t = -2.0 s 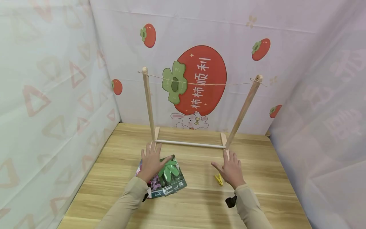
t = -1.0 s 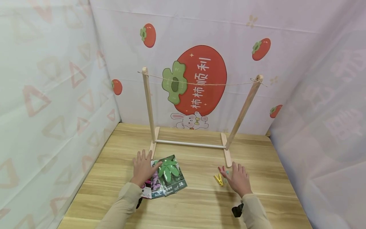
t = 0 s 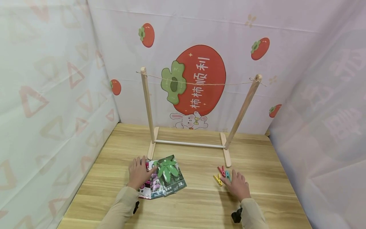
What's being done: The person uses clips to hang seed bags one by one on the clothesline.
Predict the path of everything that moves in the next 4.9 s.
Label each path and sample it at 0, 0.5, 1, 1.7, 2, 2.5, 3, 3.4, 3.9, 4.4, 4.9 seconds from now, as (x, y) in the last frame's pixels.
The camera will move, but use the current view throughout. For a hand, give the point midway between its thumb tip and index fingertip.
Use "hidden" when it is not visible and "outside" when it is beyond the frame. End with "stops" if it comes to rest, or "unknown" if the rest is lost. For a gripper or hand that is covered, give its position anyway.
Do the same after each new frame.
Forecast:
magenta flower seed packet: (145, 183) (145, 183) (145, 183) (146, 179) (147, 178) (144, 176) (142, 174) (142, 175) (140, 175) (138, 177) (134, 176)
left hand: (149, 163) (146, 166) (145, 168) (144, 171) (144, 172) (142, 169) (140, 168) (140, 169) (139, 170) (138, 169) (133, 165)

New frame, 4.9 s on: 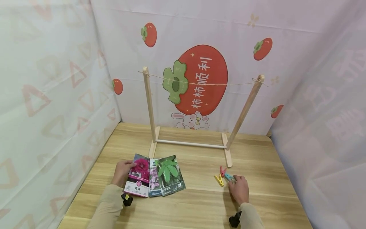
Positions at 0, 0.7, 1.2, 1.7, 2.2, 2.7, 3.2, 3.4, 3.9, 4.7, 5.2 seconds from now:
magenta flower seed packet: (138, 176) (137, 169) (138, 166) (140, 164) (141, 159) (142, 155) (140, 150) (141, 149) (142, 144) (144, 136) (149, 130)
blue clothespin: (229, 177) (230, 176) (230, 172) (231, 163) (234, 153) (234, 148) (238, 142) (239, 141) (238, 137) (238, 125) (239, 119)
left hand: (134, 165) (130, 158) (130, 156) (130, 154) (131, 150) (131, 146) (129, 141) (130, 140) (130, 135) (133, 128) (137, 120)
right hand: (234, 181) (234, 178) (233, 174) (234, 165) (238, 156) (239, 149) (243, 142) (245, 139) (243, 135) (244, 124) (244, 118)

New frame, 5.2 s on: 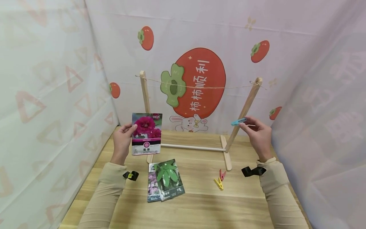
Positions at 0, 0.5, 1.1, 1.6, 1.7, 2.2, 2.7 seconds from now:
magenta flower seed packet: (146, 134) (150, 128) (154, 119) (157, 115) (158, 113) (161, 111) (162, 111)
blue clothespin: (237, 122) (232, 116) (229, 105) (217, 94) (214, 92) (197, 83) (180, 80)
left hand: (135, 124) (139, 119) (141, 111) (145, 105) (146, 104) (148, 102) (150, 101)
right hand: (243, 120) (237, 113) (232, 102) (221, 89) (218, 87) (200, 79) (182, 73)

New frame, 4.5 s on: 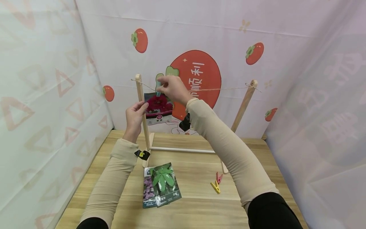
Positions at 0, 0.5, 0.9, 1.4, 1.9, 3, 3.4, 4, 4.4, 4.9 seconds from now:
left hand: (147, 102) (144, 103) (142, 107) (145, 115) (150, 121) (153, 133) (153, 139) (153, 148) (153, 152) (153, 157)
right hand: (156, 84) (160, 86) (169, 97) (177, 111) (184, 119) (200, 136) (204, 144) (208, 153) (211, 159) (213, 164)

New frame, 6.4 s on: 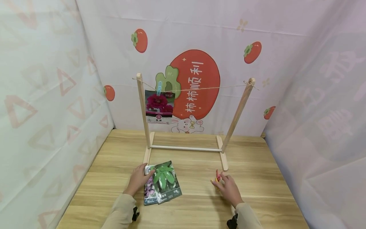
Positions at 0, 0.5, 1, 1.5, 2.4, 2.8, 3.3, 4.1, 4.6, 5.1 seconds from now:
purple flower seed packet: (150, 186) (150, 186) (150, 186) (150, 186) (150, 184) (148, 184) (148, 184) (147, 184) (145, 183) (142, 184)
left hand: (149, 168) (148, 171) (148, 172) (147, 173) (147, 172) (143, 173) (144, 174) (143, 172) (137, 172) (133, 172)
right hand: (217, 180) (219, 189) (216, 188) (213, 185) (212, 183) (214, 181) (215, 182) (215, 181) (217, 181) (218, 180)

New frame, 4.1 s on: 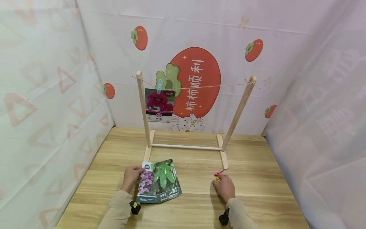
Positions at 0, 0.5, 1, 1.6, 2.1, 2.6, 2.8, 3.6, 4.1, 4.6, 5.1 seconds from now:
purple flower seed packet: (147, 183) (145, 182) (142, 183) (139, 182) (140, 181) (141, 177) (142, 175) (141, 166) (143, 159) (144, 155) (145, 149)
yellow clothespin: (218, 179) (219, 180) (221, 178) (221, 176) (221, 173) (222, 167) (222, 164) (224, 157) (225, 151) (229, 145) (230, 139)
left hand: (143, 170) (137, 170) (133, 171) (129, 171) (130, 169) (130, 165) (130, 164) (129, 154) (130, 148) (131, 143) (132, 137)
right hand: (215, 180) (217, 180) (219, 179) (219, 178) (218, 176) (220, 168) (220, 165) (222, 158) (224, 152) (230, 146) (233, 138)

